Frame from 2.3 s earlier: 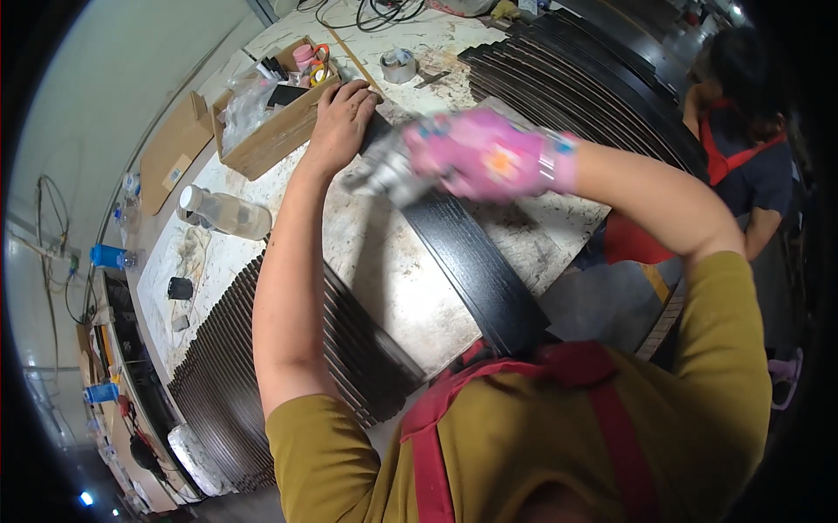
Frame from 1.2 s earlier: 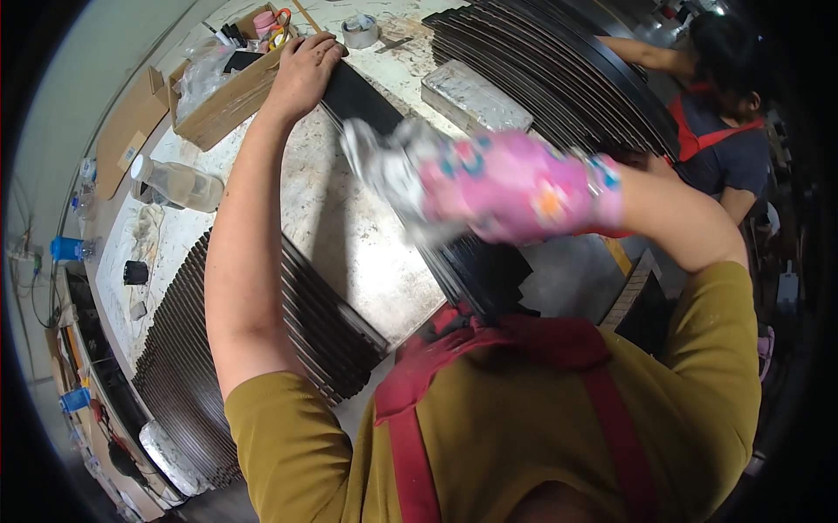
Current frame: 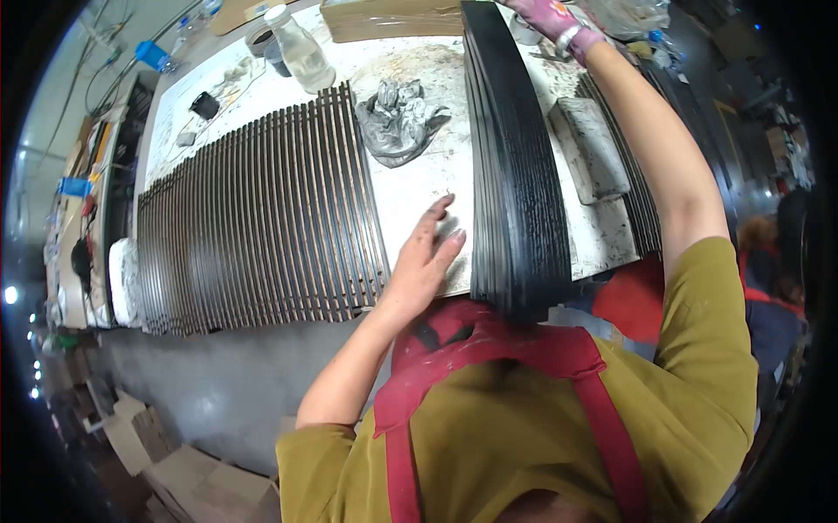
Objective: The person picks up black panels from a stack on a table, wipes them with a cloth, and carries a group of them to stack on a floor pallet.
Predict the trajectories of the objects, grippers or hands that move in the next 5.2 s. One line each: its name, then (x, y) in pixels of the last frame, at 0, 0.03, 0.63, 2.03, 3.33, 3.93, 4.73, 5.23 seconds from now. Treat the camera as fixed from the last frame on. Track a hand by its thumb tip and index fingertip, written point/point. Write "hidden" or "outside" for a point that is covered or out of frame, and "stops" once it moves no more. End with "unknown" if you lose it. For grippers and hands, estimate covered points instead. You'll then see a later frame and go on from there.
stained grey cloth: (397, 122) (397, 122) (397, 122) (397, 122) (397, 122) (397, 122) (424, 31) (512, 29)
stack of black panels: (516, 163) (516, 162) (479, 178) (511, 149) stops
black wood-grain panel: (369, 183) (369, 183) (364, 187) (446, 131) (514, 117) stops
black wood-grain panel: hidden hidden (336, 193) (336, 193) (354, 176) (359, 182) (383, 198) (383, 198)
left hand: (452, 233)/(437, 198) (452, 235)/(432, 199) (356, 222)/(329, 207) (398, 151)/(417, 122) (353, 232)/(333, 205) (351, 233)/(330, 213) (397, 32)/(403, 44) (497, 66)/(478, 45)
right hand: outside outside (437, 21)/(431, 22) outside (512, 1)/outside (517, 21)/(504, 5) (507, 290)/(510, 255) (510, 278)/(519, 260)

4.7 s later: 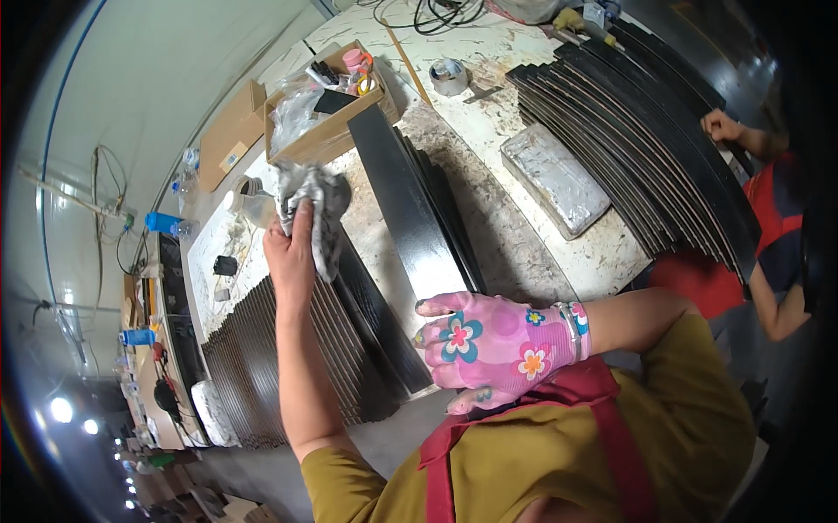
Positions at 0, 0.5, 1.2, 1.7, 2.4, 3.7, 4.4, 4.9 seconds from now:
stained grey cloth: (314, 209) (394, 142) (279, 235) (287, 269) (299, 253) (322, 181) (492, 116) (367, 167)
clear bottle with white cap: (255, 208) (255, 208) (255, 216) (254, 222) (253, 219) (260, 183) (289, 199) (297, 193)
left hand: (306, 201)/(320, 204) (411, 173)/(385, 160) (229, 243)/(243, 211) (228, 222)/(219, 215) (270, 232)/(239, 221) (282, 189)/(254, 183) (294, 198)/(263, 200) (516, 325)/(504, 310)
right hand: (455, 409)/(459, 374) (452, 402)/(465, 379) (387, 297)/(344, 178) (312, 256)/(306, 245) (305, 249)/(312, 212) (339, 156)/(333, 165) (514, 80)/(499, 76) (417, 175)/(399, 173)

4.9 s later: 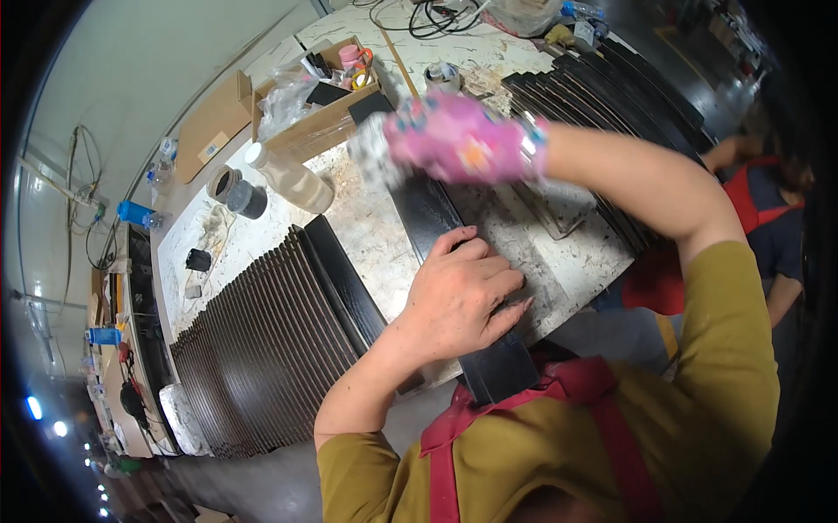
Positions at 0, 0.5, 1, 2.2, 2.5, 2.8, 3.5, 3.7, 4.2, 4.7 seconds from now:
stained grey cloth: (376, 150) (376, 120) (381, 146) (373, 120) (367, 75) (354, 97) (473, 140) stops
stack of black panels: (441, 225) (441, 225) (441, 225) (441, 225) (441, 225) (441, 225) (441, 225) (447, 267) (452, 283) (449, 278)
black wood-grain panel: (429, 222) (429, 222) (429, 222) (429, 222) (429, 222) (429, 222) (429, 222) (437, 271) (431, 282) (421, 288)
left hand: (521, 303)/(509, 288) (512, 303)/(504, 288) (509, 307)/(500, 290) (521, 308)/(506, 297) (515, 308)/(502, 295) (516, 311)/(503, 294) (364, 207)/(361, 189) (424, 227)/(397, 201) (420, 231)/(432, 224) (425, 277)/(448, 272)
right hand: (425, 160)/(409, 157) (413, 143)/(401, 133) (423, 172)/(412, 160) (415, 141)/(390, 130) (394, 87)/(384, 79) (391, 116)/(385, 107) (477, 217)/(457, 174) (439, 296)/(460, 214) (479, 253)/(465, 224) (468, 324)/(466, 279)

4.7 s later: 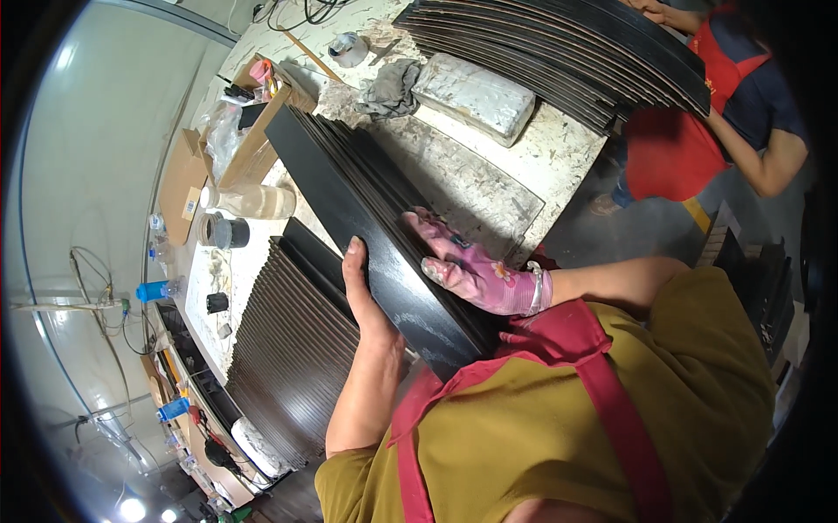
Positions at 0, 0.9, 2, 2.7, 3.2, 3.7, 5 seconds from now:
stack of black panels: (390, 229) (402, 239) (413, 147) (408, 225) (438, 229) (434, 199) (495, 258)
black wood-grain panel: (367, 248) (380, 252) (388, 122) (398, 231) (434, 232) (434, 195) (508, 242)
left hand: (352, 239)/(387, 223) (351, 190)/(386, 187) (374, 232)/(403, 209) (472, 343)/(481, 319) (457, 334)/(474, 297) (436, 347)/(441, 336) (516, 414)/(521, 371)
right hand: (424, 266)/(412, 223) (389, 163)/(387, 174) (326, 66)/(327, 77) (351, 107)/(341, 111) (362, 106)/(360, 115) (352, 101)/(355, 111) (358, 148)/(360, 157)

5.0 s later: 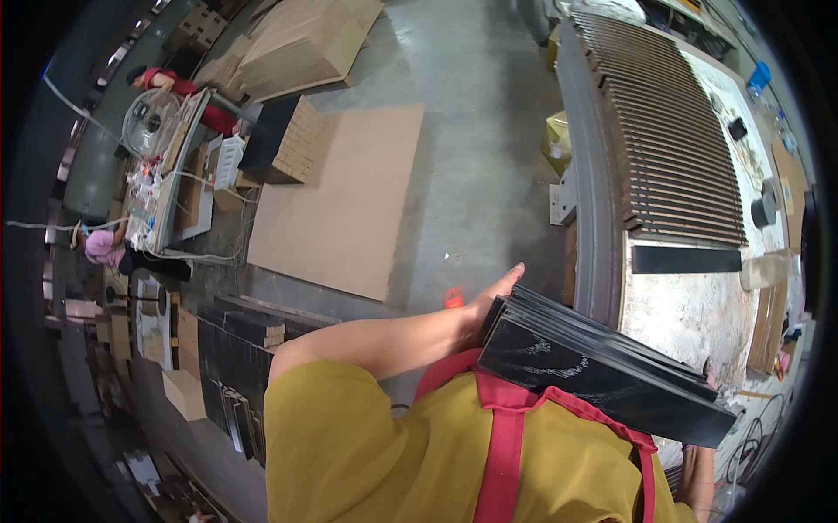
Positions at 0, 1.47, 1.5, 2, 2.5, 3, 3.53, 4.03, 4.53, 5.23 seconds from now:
stack of black panels: (605, 362) (307, 181) (306, 180) (263, 203) (227, 193) (242, 193) (280, 202) (290, 205) (284, 195) (278, 185)
black wood-grain panel: (602, 382) (311, 190) (309, 189) (262, 208) (223, 204) (237, 202) (278, 210) (290, 204) (284, 194) (279, 185)
left hand: (525, 266)/(533, 293) (246, 224)/(270, 230) (247, 224)/(269, 229) (214, 216)/(233, 224) (201, 199)/(216, 207) (222, 186)/(236, 195) (258, 190)/(263, 191) (268, 181)/(273, 182) (257, 187)/(263, 185) (252, 181)/(259, 180)
right hand: (715, 365)/(709, 355) (344, 92)/(351, 120) (341, 93)/(347, 120) (317, 131)/(316, 152) (266, 145)/(262, 163) (274, 168)/(272, 179) (321, 189)/(319, 195) (335, 192)/(332, 196) (322, 190)/(318, 190) (306, 179)/(306, 183)

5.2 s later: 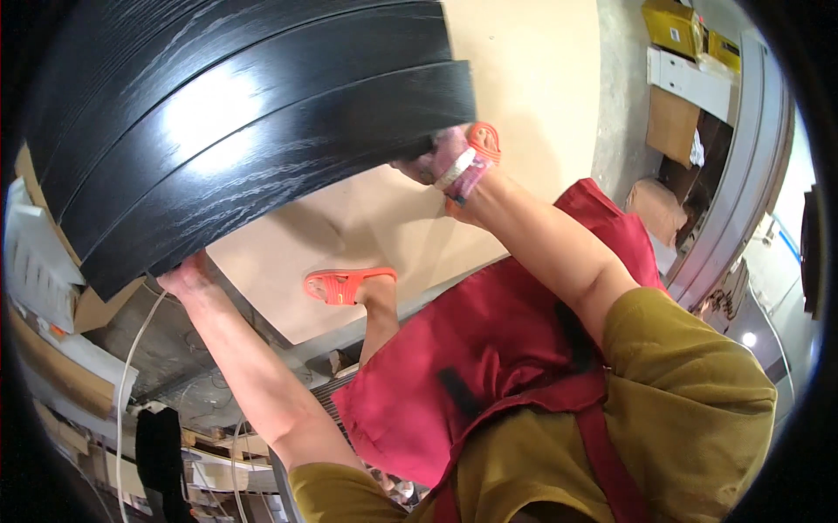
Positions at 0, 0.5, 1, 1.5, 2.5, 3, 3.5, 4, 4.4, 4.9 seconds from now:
stack of black panels: (304, 170) (272, 184) (272, 184) (272, 184) (272, 184) (272, 184) hidden hidden hidden hidden
black wood-grain panel: (281, 163) (252, 173) (277, 217) (278, 178) hidden hidden hidden hidden hidden hidden
left hand: (142, 241)/(151, 209) (100, 288)/(102, 272) (128, 315)/(117, 305) (160, 253)/(146, 250) (364, 383)/(347, 360) (311, 180)/(284, 124) (739, 98)/(710, 67) (747, 55)/(737, 45) (764, 149)/(759, 143) (771, 215)/(772, 218)
right hand: (421, 94)/(403, 103) (450, 152)/(455, 105) (451, 218)/(473, 143) (409, 173)/(432, 123) (604, 297)/(595, 283) (611, 344)/(598, 340) (688, 297)/(676, 283) (636, 286)/(627, 279) (686, 267)/(678, 262) (745, 248)/(743, 242)

